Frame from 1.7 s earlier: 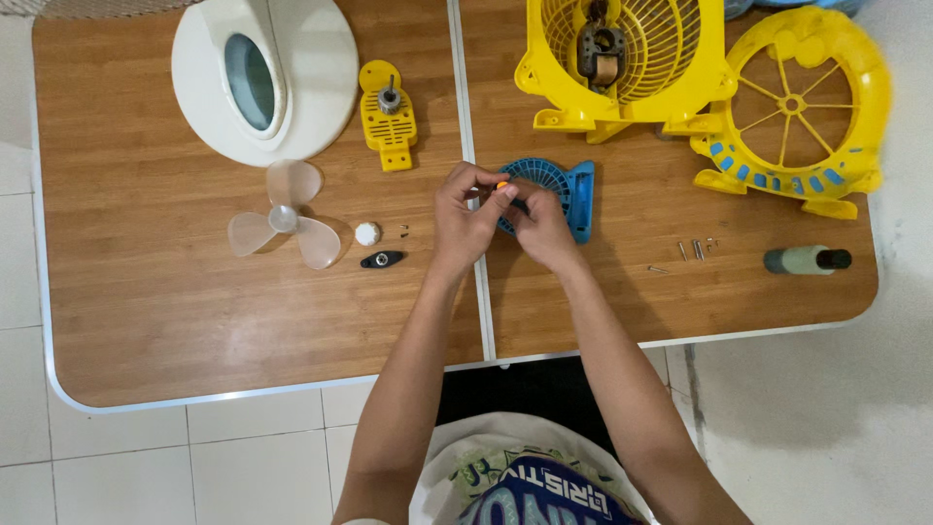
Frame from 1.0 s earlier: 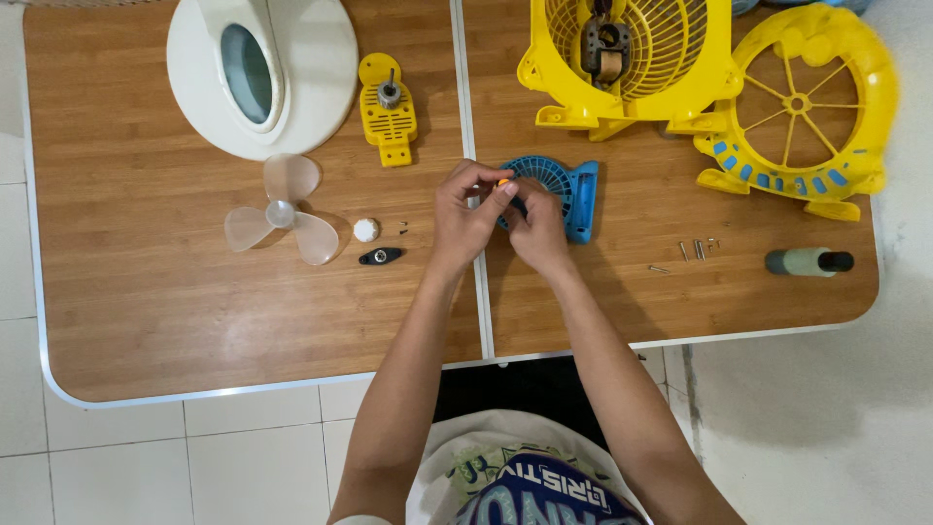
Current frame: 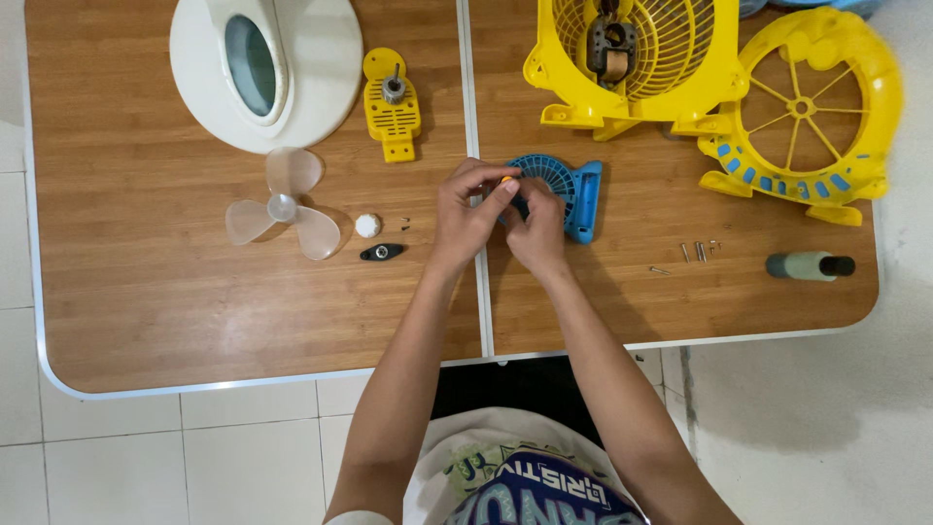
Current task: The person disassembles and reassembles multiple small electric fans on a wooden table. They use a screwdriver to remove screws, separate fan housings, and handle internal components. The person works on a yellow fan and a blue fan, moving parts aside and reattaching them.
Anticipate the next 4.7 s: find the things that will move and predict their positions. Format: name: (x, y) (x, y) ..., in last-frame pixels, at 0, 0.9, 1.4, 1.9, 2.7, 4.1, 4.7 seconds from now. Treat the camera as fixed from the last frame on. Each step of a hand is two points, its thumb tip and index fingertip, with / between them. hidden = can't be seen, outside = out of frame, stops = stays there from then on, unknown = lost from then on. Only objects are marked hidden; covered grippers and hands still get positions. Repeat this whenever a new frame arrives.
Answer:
black and orange screwdriver: (513, 191) (478, 184) (438, 204) (457, 217) (464, 223) outside outside
small blue fan: (554, 197) (554, 197) (554, 197) (537, 202) (545, 186) outside outside
left hand: (514, 186)/(516, 172) (470, 172)/(481, 168) (419, 183)/(444, 196) (473, 207)/(467, 217) (483, 219)/(473, 219) outside outside
right hand: (505, 201)/(507, 187) (490, 207)/(497, 186) (506, 212)/(502, 195) (495, 240)/(520, 175) (518, 205)/(539, 161) outside outside

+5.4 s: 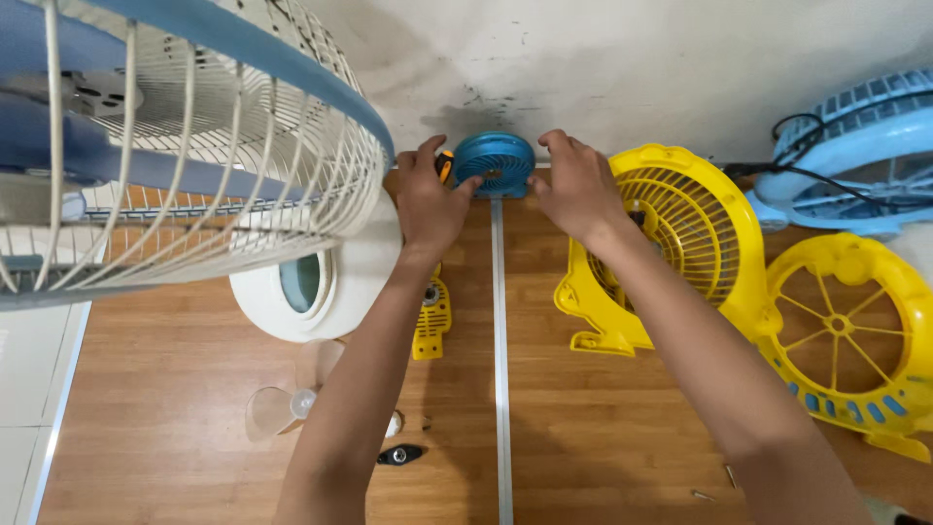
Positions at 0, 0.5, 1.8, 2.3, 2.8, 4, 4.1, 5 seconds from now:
black and orange screwdriver: (443, 166) (560, 230) (527, 347) (515, 396) (525, 346) (417, 360) (411, 372) (413, 436)
yellow fan housing with motor: (666, 251) (648, 253) (608, 324) (599, 367) (596, 361) (581, 368) stops
left hand: (475, 182)/(442, 139) (574, 243)/(560, 212) (531, 349)/(519, 331) (517, 400)/(510, 380) (531, 353)/(513, 310) (418, 379)/(416, 340) (408, 391)/(413, 353) (413, 445)/(418, 423)
right hand: (534, 179)/(545, 140) (619, 242)/(626, 214) (660, 384)/(661, 347) (652, 431)/(660, 369) (652, 381)/(677, 329) (465, 390)/(454, 361) (435, 402)/(423, 371) (439, 452)/(429, 421)

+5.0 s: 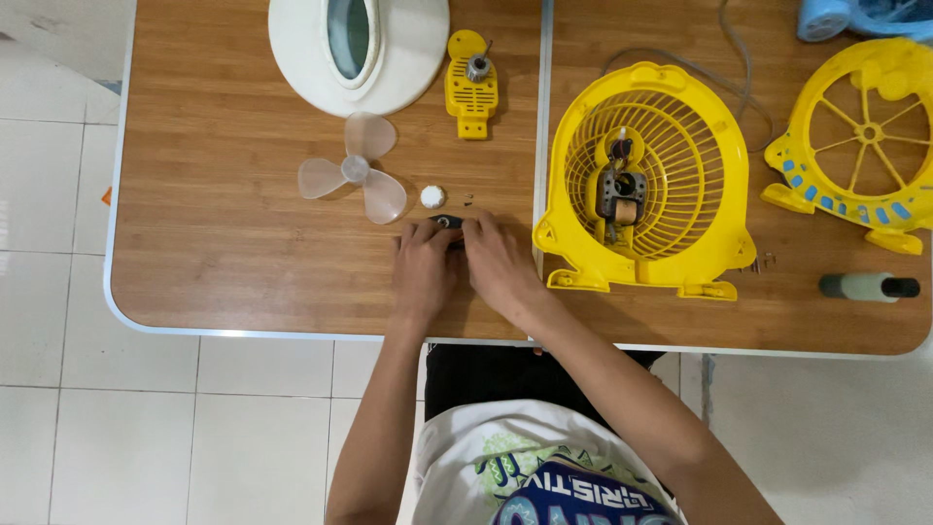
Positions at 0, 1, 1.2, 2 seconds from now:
yellow motor cover with rotor: (469, 85) (461, 75) (464, 69) (461, 66)
left hand: (454, 253)/(459, 233) (479, 111)/(466, 55) (484, 88)/(457, 28) (486, 67)/(478, 30)
right hand: (482, 261)/(472, 231) (497, 98)/(494, 54) (498, 68)/(494, 23) (517, 42)/(508, 12)

